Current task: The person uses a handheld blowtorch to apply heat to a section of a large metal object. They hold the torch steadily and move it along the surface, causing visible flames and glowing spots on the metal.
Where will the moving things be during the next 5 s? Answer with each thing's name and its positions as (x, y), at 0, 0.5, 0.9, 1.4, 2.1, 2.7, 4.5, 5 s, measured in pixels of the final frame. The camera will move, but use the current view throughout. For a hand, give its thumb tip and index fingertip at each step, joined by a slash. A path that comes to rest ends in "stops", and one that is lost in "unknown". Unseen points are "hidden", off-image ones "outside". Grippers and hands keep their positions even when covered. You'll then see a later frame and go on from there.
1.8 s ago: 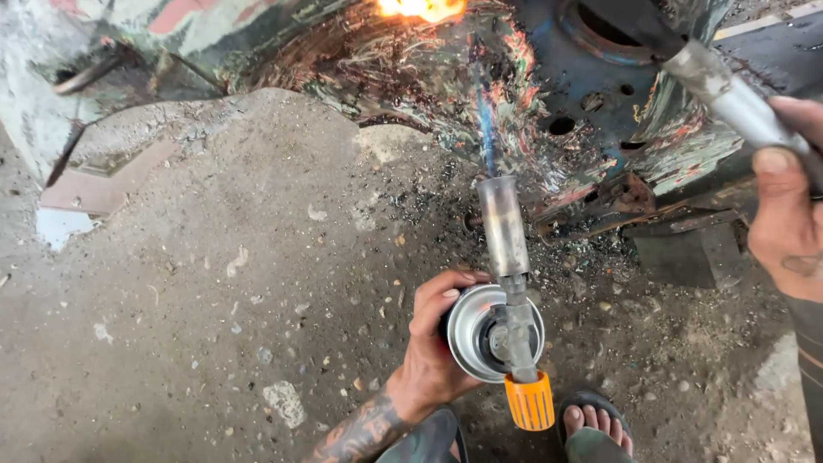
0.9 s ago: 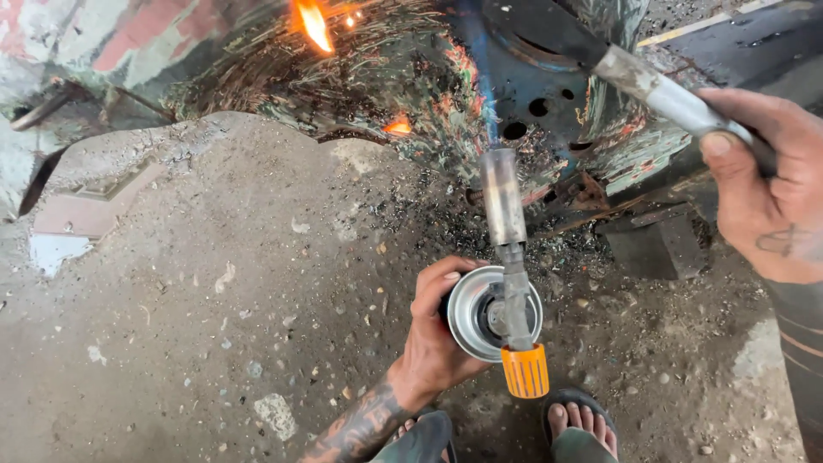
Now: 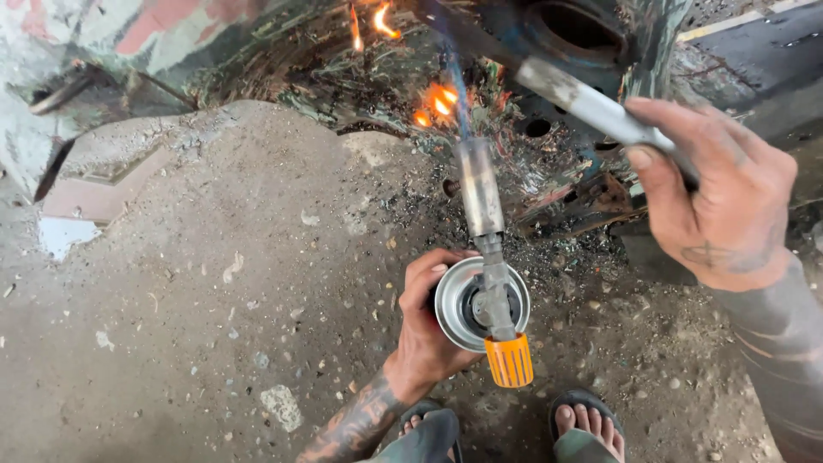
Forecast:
gas canister blowtorch with orange knob: (489, 286) (532, 290) (534, 289) (530, 302) (539, 301) (534, 311) (518, 312) (523, 316)
scraper with black blade and silver handle: (547, 82) (693, 101) (683, 119) (690, 132) (746, 280) (743, 296) (740, 195) (693, 200)
left hand: (510, 330)/(441, 275) (531, 333)/(486, 263) (528, 336)/(488, 263) (523, 359)/(482, 281) (542, 357)/(506, 284) (546, 368)/(507, 293) (520, 366)/(487, 294) (523, 371)/(492, 296)
right hand: (650, 149)/(654, 110) (734, 175)/(746, 131) (707, 204)/(724, 174) (697, 228)/(709, 201) (751, 375)/(746, 352) (741, 391)/(754, 375) (790, 246)/(815, 216) (739, 240)/(758, 216)

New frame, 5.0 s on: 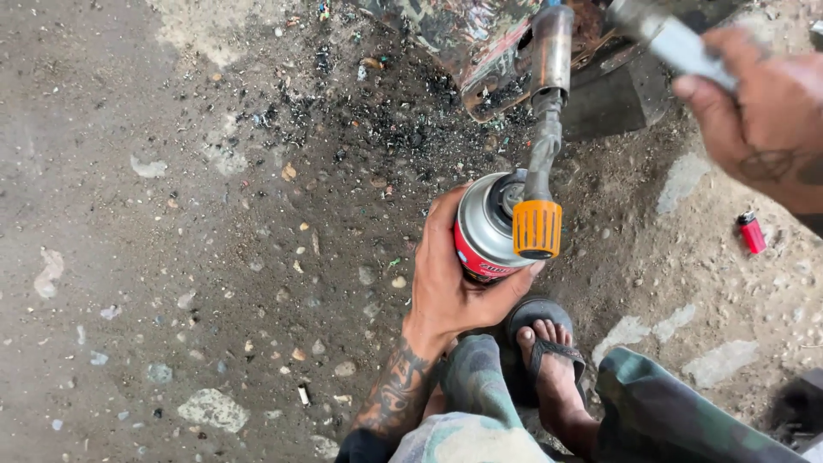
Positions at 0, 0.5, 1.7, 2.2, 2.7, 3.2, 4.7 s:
gas canister blowtorch with orange knob: (517, 203) (518, 202) (499, 201) (498, 195) (491, 205) (485, 203) (503, 207)
scraper with black blade and silver handle: (643, 21) (766, 34) (711, 21) (679, 15) (661, 8) (652, 5) (665, 24)
left hand: (531, 269)/(470, 189) (531, 266)/(474, 189) (523, 266)/(460, 191) (525, 261)/(458, 186) (521, 266)/(457, 191) (520, 267)/(454, 193) (535, 274)/(468, 201)
right hand: (696, 57)/(710, 25) (732, 86)/(754, 42) (710, 75)/(736, 21) (711, 86)/(739, 29) (699, 72)/(721, 34) (707, 64)/(720, 46) (719, 96)/(734, 53)

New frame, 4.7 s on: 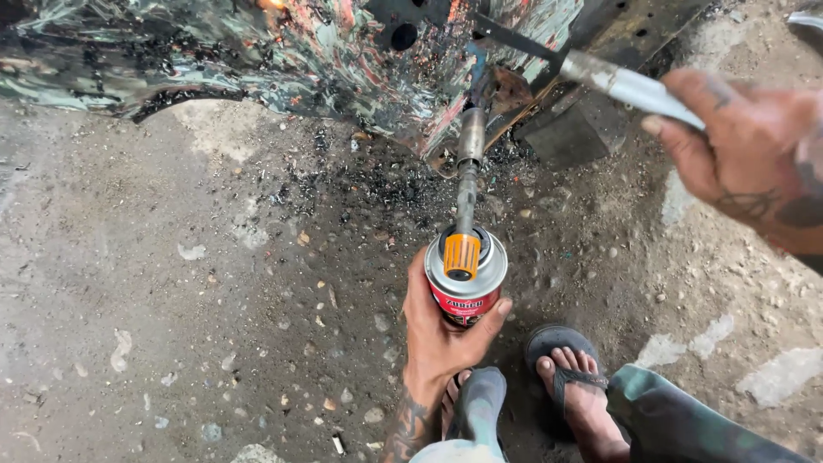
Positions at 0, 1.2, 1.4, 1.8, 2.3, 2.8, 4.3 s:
gas canister blowtorch with orange knob: (465, 250) (439, 257) (435, 257) (440, 260) (452, 254) (481, 256) (484, 245)
scraper with black blade and silver handle: (586, 69) (535, 70) (548, 65) (543, 108) (556, 110) (576, 73) hidden
left hand: (502, 307)/(436, 248) (480, 311)/(413, 253) (478, 313)/(413, 258) (478, 313)/(414, 255) (486, 308)/(423, 253) (511, 308)/(452, 248) (521, 292)/(451, 242)
right hand: (648, 122)/(658, 80) (587, 114)/(595, 97) (603, 117)/(611, 91) (614, 127)/(613, 101) (632, 131)/(633, 93) (637, 89)/(643, 52) unknown

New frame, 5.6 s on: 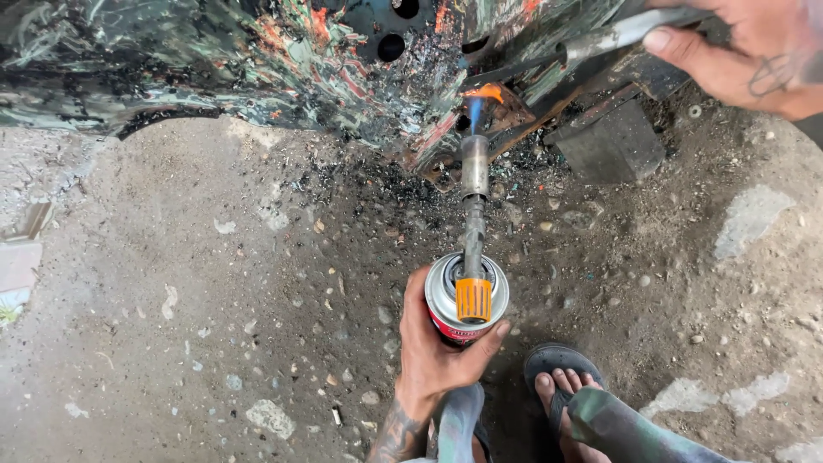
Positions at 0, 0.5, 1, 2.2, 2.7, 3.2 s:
gas canister blowtorch with orange knob: (468, 275) (462, 275) (460, 277) (453, 299) (465, 299) (477, 299)
scraper with black blade and silver handle: (585, 48) (603, 15) (587, 44) (576, 114) (663, 129) hidden
left hand: (499, 327)/(441, 264) (496, 328)/(435, 264) (492, 330)/(430, 267) (481, 357)/(424, 290) (484, 353)/(436, 292) (493, 346)/(442, 291)
right hand: (651, 34)/(650, 10) (655, 30)/(655, 3) (659, 48)/(656, 10) (641, 129)/(671, 86) (730, 153)/(753, 119) (538, 375)/(559, 369)

